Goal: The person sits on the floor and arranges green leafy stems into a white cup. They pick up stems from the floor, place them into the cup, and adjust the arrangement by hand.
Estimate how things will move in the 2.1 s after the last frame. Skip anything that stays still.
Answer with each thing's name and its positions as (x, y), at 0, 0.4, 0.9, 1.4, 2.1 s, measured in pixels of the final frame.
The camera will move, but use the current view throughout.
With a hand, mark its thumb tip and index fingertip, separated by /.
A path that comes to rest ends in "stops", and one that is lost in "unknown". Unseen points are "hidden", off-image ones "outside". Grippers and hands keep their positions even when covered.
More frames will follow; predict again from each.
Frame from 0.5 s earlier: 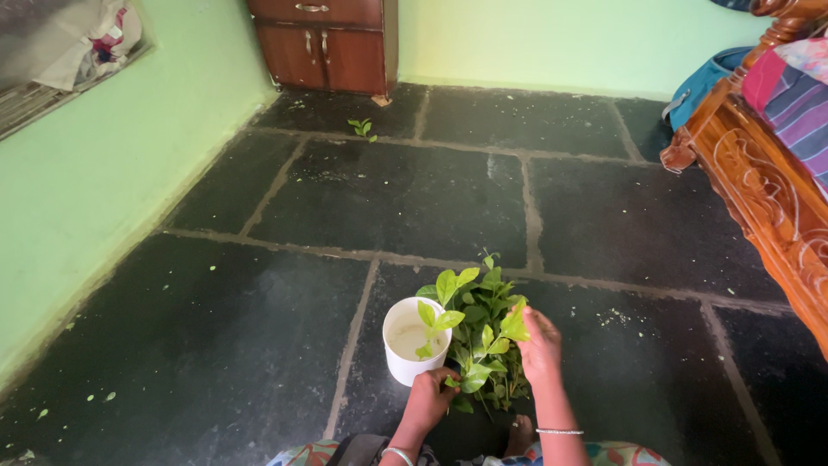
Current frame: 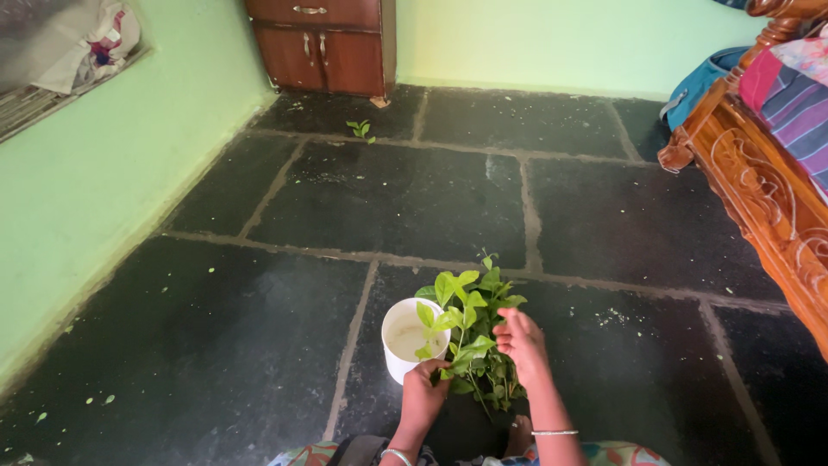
right hand: (509, 311)/(499, 312) (459, 347)/(459, 321) (463, 342)/(461, 331) (479, 328)/(479, 327) (483, 322)/(472, 330)

